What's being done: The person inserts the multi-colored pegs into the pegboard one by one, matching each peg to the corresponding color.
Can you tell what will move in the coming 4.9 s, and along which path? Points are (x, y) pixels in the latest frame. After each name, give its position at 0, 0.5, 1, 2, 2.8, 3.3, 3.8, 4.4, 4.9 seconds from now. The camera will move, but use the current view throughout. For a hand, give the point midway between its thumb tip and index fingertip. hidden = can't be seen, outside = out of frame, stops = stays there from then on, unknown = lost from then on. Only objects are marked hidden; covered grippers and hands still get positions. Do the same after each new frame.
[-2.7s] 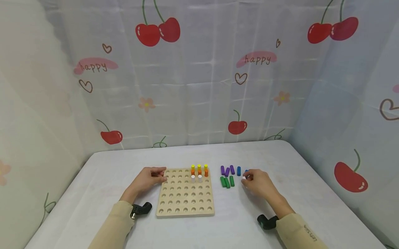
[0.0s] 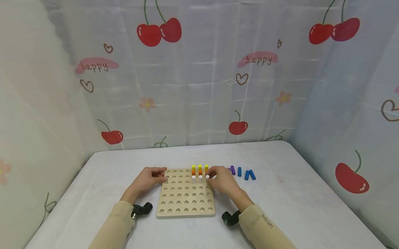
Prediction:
blue peg: (252, 175) (252, 175) (252, 175) (252, 174) (254, 171) (245, 168) (231, 166) (209, 174) (200, 177)
right hand: (208, 178) (217, 174) (231, 170) (253, 171) (256, 171) (246, 168) (231, 167) (209, 175) (199, 179)

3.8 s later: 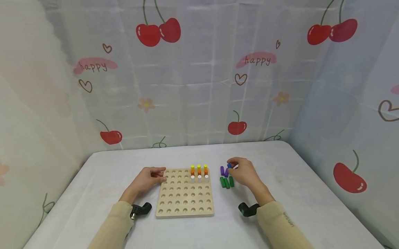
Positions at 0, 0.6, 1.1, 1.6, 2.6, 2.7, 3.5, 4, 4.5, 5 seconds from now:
blue peg: (229, 166) (208, 174) (199, 177) (194, 181) (193, 185) stops
right hand: (230, 167) (208, 175) (198, 179) (194, 182) (193, 185) (194, 184) (214, 176) (235, 169) (248, 169) (247, 172)

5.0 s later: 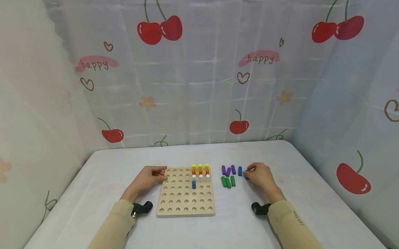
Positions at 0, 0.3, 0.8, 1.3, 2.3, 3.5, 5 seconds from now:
blue peg: (247, 174) (247, 173) (245, 167) (236, 167) (209, 177) (201, 184) (201, 184)
right hand: (248, 172) (249, 172) (247, 167) (237, 167) (209, 177) (202, 184) (239, 164)

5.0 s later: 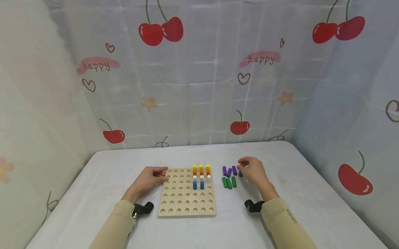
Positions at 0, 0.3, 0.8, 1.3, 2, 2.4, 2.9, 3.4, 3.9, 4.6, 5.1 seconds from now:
blue peg: (241, 174) (241, 174) (240, 169) (241, 168) (238, 162) (229, 165) (219, 175) (213, 181) (209, 184) stops
right hand: (240, 165) (241, 166) (242, 170) (243, 169) (239, 163) (229, 165) (218, 174) (213, 182) (209, 184) (212, 184) (221, 174)

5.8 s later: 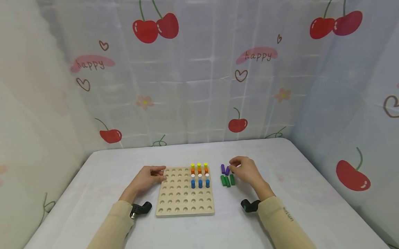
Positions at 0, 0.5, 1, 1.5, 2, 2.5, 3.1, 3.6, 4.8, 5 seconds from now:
purple peg: hidden (233, 167) (233, 167) (235, 163) (233, 164) (228, 164) (213, 171) (202, 179) (193, 191) (193, 190)
right hand: (231, 165) (234, 167) (236, 169) (238, 165) (236, 164) (229, 163) (215, 168) (204, 178) (194, 190) (194, 189)

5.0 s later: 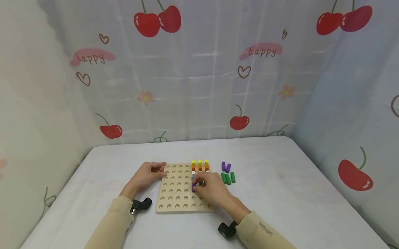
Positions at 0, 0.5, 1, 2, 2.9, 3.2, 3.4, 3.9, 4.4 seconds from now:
right hand: (195, 186) (195, 187) (195, 188) (208, 171) (230, 161) (231, 162) stops

